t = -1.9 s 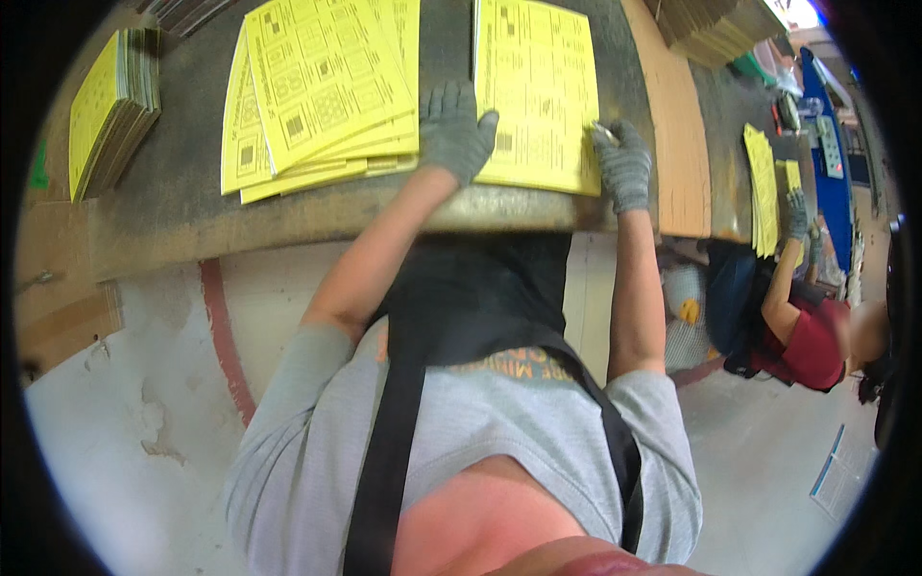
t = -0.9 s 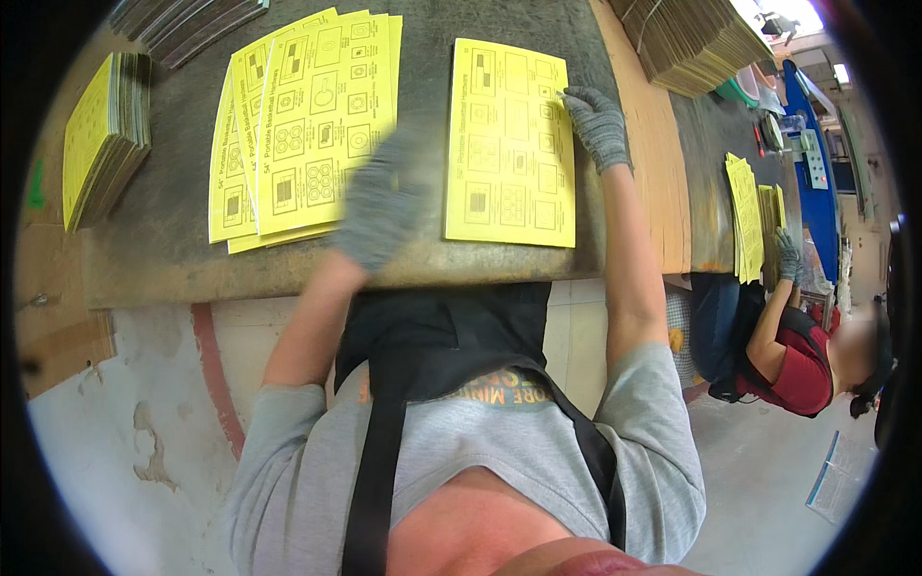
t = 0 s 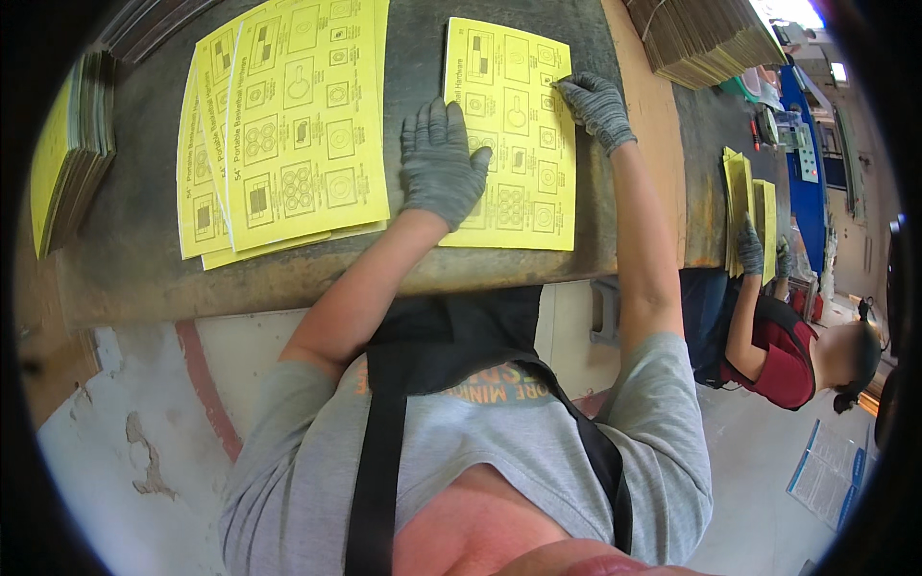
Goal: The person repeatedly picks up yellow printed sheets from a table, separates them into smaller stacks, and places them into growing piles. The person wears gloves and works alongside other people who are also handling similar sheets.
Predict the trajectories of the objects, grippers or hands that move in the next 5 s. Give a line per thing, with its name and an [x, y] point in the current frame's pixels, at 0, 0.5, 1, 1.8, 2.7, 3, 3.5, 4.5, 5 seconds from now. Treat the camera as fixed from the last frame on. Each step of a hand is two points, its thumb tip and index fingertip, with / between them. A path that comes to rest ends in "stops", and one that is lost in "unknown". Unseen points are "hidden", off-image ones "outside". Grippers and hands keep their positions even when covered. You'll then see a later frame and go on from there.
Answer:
small white hand tool: [559, 85] [552, 78] [531, 149] [534, 163] [571, 175] [599, 175] [572, 96] [557, 84] [545, 114]
bunch of yellow printed sheets: [510, 131] [510, 131] [510, 131] [510, 131] [508, 132] [525, 124] [278, 123] stops
right hand: [557, 86]/[558, 90] [551, 80]/[557, 80] [537, 147]/[540, 146] [530, 163]/[535, 161] [565, 176]/[572, 169] [589, 172]/[592, 167] [572, 98]/[574, 94] [556, 87]/[557, 92] [536, 81]/[542, 80]

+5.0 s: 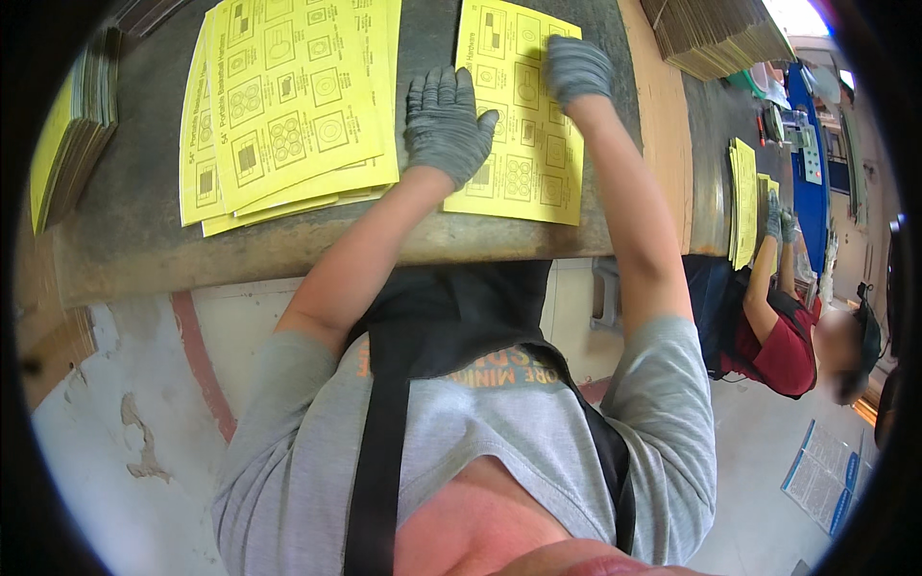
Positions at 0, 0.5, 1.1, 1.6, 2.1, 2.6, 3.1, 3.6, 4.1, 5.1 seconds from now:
small white hand tool: [556, 92] [542, 124] [542, 134] [564, 147] [584, 160] [603, 160] [624, 155] [581, 74] [568, 67] hidden
bunch of yellow printed sheets: [519, 105] [519, 105] [519, 105] [519, 105] [519, 105] [540, 123] [552, 93] [293, 90] stops
left hand: [488, 113]/[458, 72] [493, 111]/[462, 69] [495, 109]/[462, 67] [493, 107]/[461, 65] [483, 133]/[442, 99] [482, 145]/[450, 108] [483, 128]/[458, 78] [421, 135]/[403, 89] [505, 142]/[458, 86] [504, 140]/[461, 82]
right hand: [548, 59]/[554, 59] [545, 129]/[548, 131] [544, 140]/[547, 144] [523, 130]/[529, 130] [576, 162]/[581, 155] [592, 157]/[600, 156] [614, 152]/[617, 147] [582, 75]/[582, 74] [571, 63]/[572, 64] [555, 73]/[566, 71]

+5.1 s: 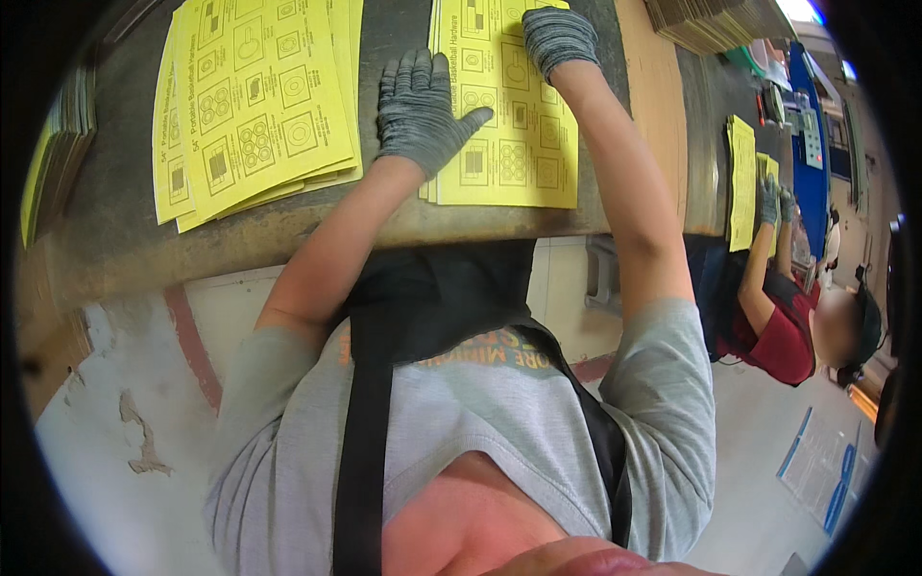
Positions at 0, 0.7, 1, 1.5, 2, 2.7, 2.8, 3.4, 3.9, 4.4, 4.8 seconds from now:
small white hand tool: hidden [533, 106] [531, 107] [557, 115] [578, 123] [592, 109] [584, 101] [571, 57] [553, 43] [553, 44] [541, 69]
bunch of yellow printed sheets: [510, 95] [510, 95] [510, 95] [510, 95] [510, 95] [263, 21] [230, 64] [238, 87] stops
left hand: [483, 114]/[435, 56] [486, 106]/[440, 49] [485, 104]/[441, 49] [486, 106]/[439, 50] [467, 85]/[431, 51] [199, 57]/[169, 31] [156, 92]/[118, 84] [478, 93]/[441, 47] unknown
right hand: [537, 45]/[551, 42] [530, 107]/[532, 106] [532, 109]/[539, 111] [520, 112]/[526, 114] [572, 121]/[577, 116] [588, 112]/[593, 108] [577, 102]/[586, 99] [562, 55]/[563, 57] [553, 39]/[556, 40] [556, 46]/[557, 49] [558, 72]/[558, 75]

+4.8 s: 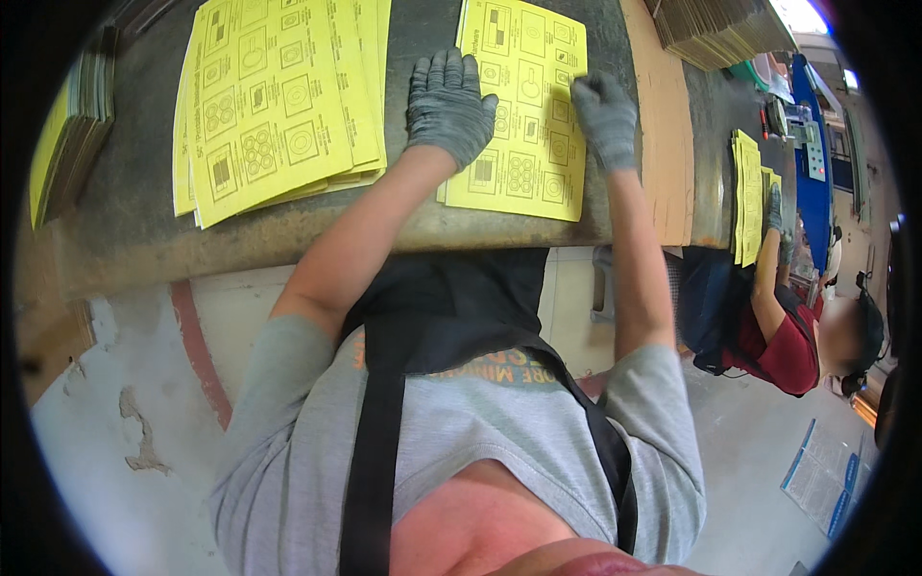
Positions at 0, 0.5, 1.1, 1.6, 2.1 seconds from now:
small white hand tool: [555, 83] [537, 120] [538, 133] [588, 144] [650, 123]
bunch of yellow printed sheets: [521, 104] [521, 104] [521, 104] [521, 101] [529, 55]
right hand: [571, 87]/[571, 90] [535, 117]/[541, 117] [537, 134]/[539, 135] [582, 143]/[588, 140] [639, 117]/[645, 106]

